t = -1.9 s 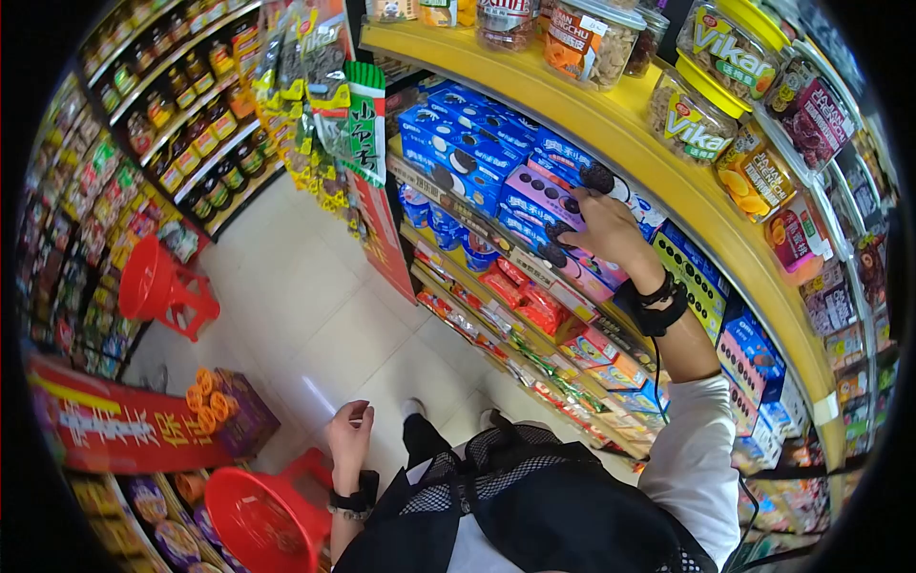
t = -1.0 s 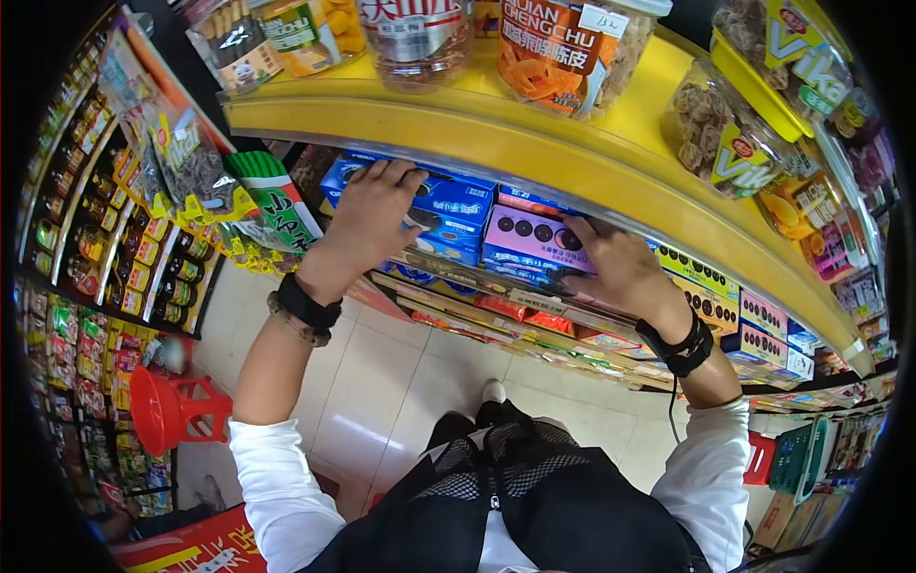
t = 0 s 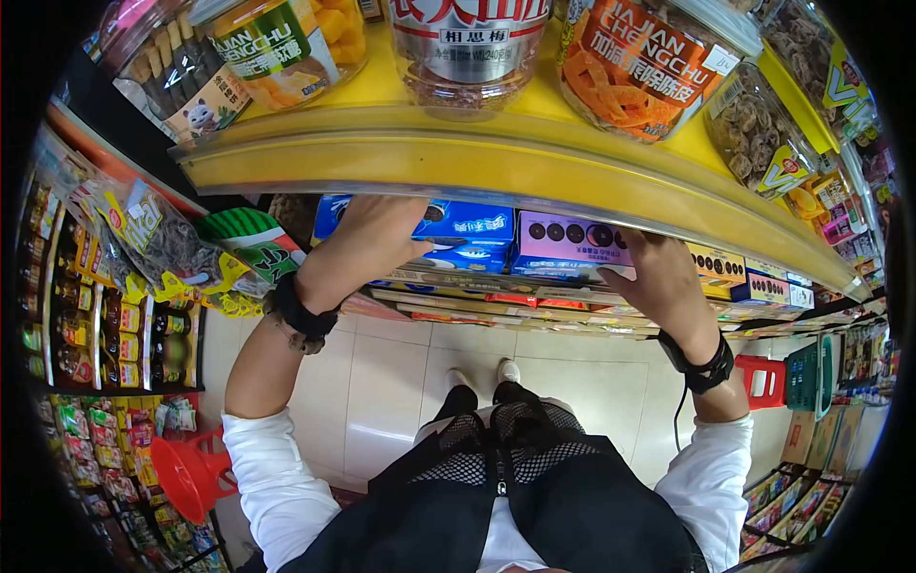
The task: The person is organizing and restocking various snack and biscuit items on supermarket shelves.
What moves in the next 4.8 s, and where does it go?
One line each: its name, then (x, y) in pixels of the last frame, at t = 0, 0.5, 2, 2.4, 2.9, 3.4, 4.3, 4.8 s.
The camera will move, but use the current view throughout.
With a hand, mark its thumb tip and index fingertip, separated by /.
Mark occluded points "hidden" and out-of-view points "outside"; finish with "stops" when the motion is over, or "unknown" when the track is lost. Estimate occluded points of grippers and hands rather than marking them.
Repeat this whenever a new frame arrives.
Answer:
left hand: (427, 242)/(442, 182) (420, 250)/(431, 192) (714, 287)/(726, 253) (711, 287)/(722, 256) (776, 299)/(782, 280) (770, 304)/(777, 282) (736, 289)/(742, 259) (714, 282)/(722, 255)
right hand: (615, 273)/(615, 218) (617, 285)/(626, 247) (765, 330)/(764, 327) (758, 346)/(757, 343) (762, 367)/(761, 363) (770, 370)/(769, 368) (761, 365)/(759, 362) (754, 363)/(753, 360)

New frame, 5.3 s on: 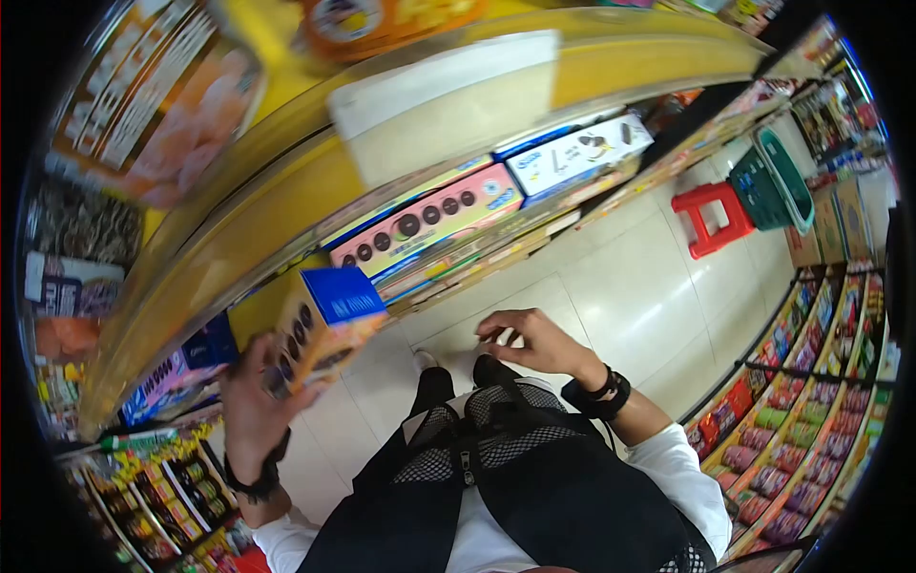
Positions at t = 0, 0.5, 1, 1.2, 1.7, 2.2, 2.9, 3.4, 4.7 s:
orange and blue Oreo box: (322, 328) (584, 293) (614, 306) (621, 317) (705, 302) (730, 288) (757, 252) (781, 235) (792, 192)
left hand: (314, 375)/(274, 329) (550, 349)/(527, 291) (628, 199)/(617, 154) (613, 192)/(596, 151) (589, 180)/(576, 142) (628, 178)/(635, 144) (759, 125)/(762, 102) (726, 122)/(721, 93) (766, 109)/(756, 85)
right hand: (500, 344)/(492, 330) (532, 349)/(520, 302) (602, 312)/(596, 288) (612, 321)/(609, 299) (700, 310)/(690, 289) (725, 293)/(714, 278) (753, 257)/(744, 247) (779, 239)/(768, 229) (791, 196)/(780, 188)

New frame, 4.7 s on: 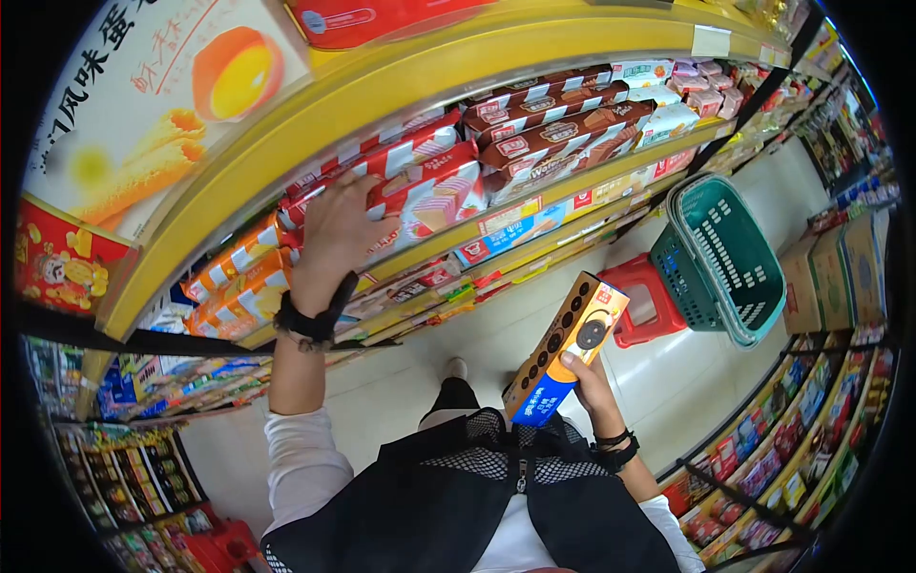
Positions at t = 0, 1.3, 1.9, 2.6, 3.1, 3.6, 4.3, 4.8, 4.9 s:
orange and blue Oreo box: (567, 350) (608, 314) (622, 308) (615, 312) (606, 312) (617, 313) (676, 296) (746, 336) (754, 340)
red and white strawberry wafer pack: (415, 203) (415, 203) (415, 203) (415, 203) (410, 205) (407, 165) (532, 254) (724, 197) (740, 219)
left hand: (395, 223)/(374, 180) (583, 152)/(564, 113) (577, 154)/(562, 116) (469, 195)/(431, 146) (392, 220)/(373, 177) (378, 207)/(346, 176) (502, 293)/(469, 222) (725, 204)/(718, 189) (742, 209)/(737, 204)
right hand: (561, 357)/(561, 332) (606, 316)/(595, 305) (622, 308)/(611, 298) (618, 312)/(610, 298) (607, 312)/(599, 298) (618, 315)/(608, 300) (682, 290)/(667, 282) (756, 329)/(750, 323) (763, 334)/(757, 329)

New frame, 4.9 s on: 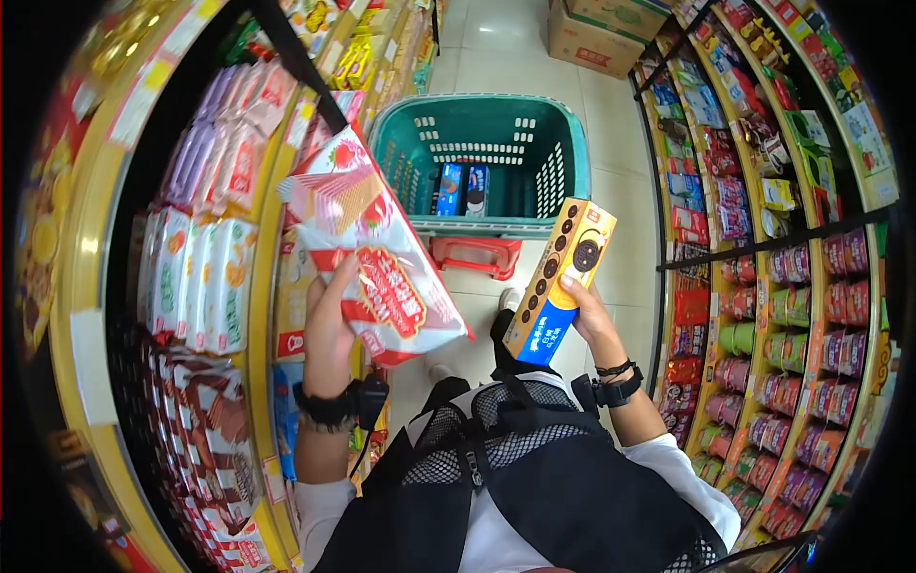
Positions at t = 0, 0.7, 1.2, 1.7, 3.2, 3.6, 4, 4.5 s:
orange and blue Oreo box: (560, 282) (603, 186) (576, 183) (557, 163) (444, 190) (452, 196) stops
red and white strawberry wafer pack: (372, 251) (504, 171) (507, 197) (493, 206) stops
left hand: (350, 263)/(350, 244) (500, 169)/(498, 173) (504, 192)/(503, 194) (512, 155)/(504, 163) (445, 210)/(429, 201) (458, 182)/(446, 186) (447, 206)/(431, 202) (399, 365)/(382, 364)
right hand: (559, 280)/(555, 255) (603, 176)/(593, 176) (574, 177)/(571, 177) (554, 152)/(549, 160) (504, 179)/(501, 180) (503, 179)/(499, 180) (493, 208)/(489, 210) (428, 261)/(422, 267)

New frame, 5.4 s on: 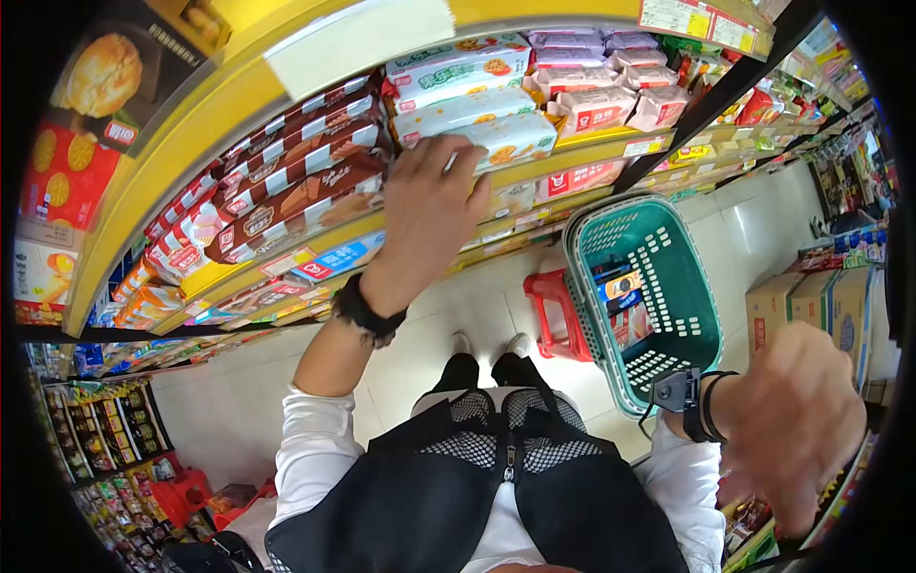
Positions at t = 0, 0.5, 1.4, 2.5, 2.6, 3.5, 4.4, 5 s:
pale pink biscuit pack with red label: (593, 110) (593, 110) (593, 110) (603, 99) (605, 96) (688, 247) (689, 256) (700, 262)
pink biscuit pack with red label: (657, 109) (657, 109) (657, 109) (657, 109) (657, 109) (657, 109) (673, 104) (711, 121)
left hand: (482, 186)/(477, 165) (496, 150)/(489, 115) (552, 141)/(551, 100) (613, 122)/(592, 94) (615, 121)/(593, 94) (706, 139)/(691, 115) (669, 117)/(655, 97) (690, 128)/(669, 94)
right hand: (770, 545)/(755, 539) (704, 262)/(691, 262) (673, 257)/(665, 256) (673, 263)/(665, 265) (671, 264)/(662, 265) (702, 248)/(689, 233) (699, 259)/(690, 247) (709, 269)/(699, 254)

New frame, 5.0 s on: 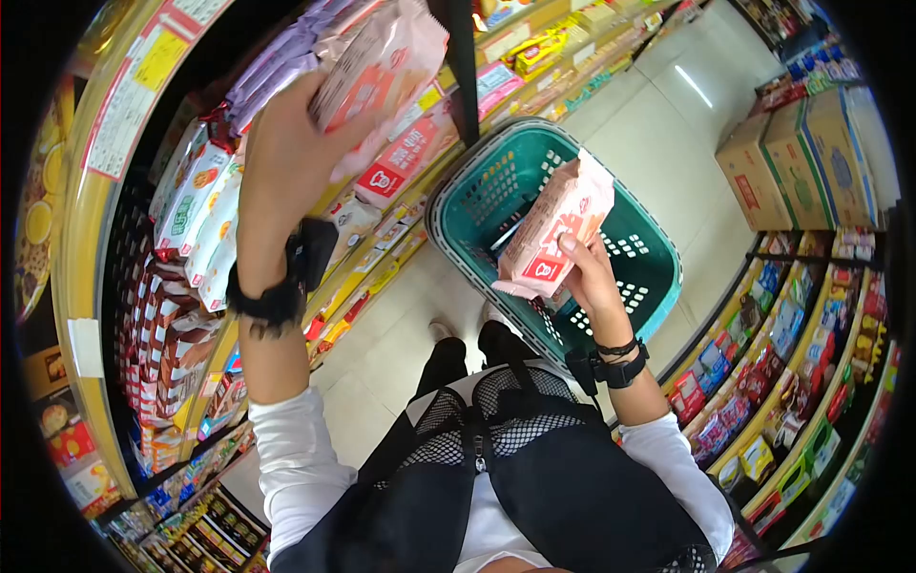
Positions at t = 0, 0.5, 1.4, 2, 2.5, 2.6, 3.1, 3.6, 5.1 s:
pale pink biscuit pack with red label: (555, 226) (624, 291) (698, 321) (696, 302) (681, 293) (679, 293) (654, 289) (605, 268) (628, 272)
pink biscuit pack with red label: (376, 74) (471, 248) (605, 279) (577, 266) (563, 258) (570, 256) stops
left hand: (379, 97)/(336, 73) (469, 270)/(476, 226) (619, 284)/(602, 264) (586, 269)/(559, 243) (571, 261)/(547, 251) (587, 252)/(568, 248) (643, 287)/(639, 286) (610, 263)/(602, 257) (616, 301)/(604, 287)
right hand: (560, 242)/(551, 215) (633, 292)/(626, 271) (695, 326)/(683, 314) (691, 310)/(682, 301) (674, 304)/(666, 294) (673, 303)/(664, 293) (653, 301)/(650, 280) (659, 304)/(656, 287) (709, 311)/(704, 310)

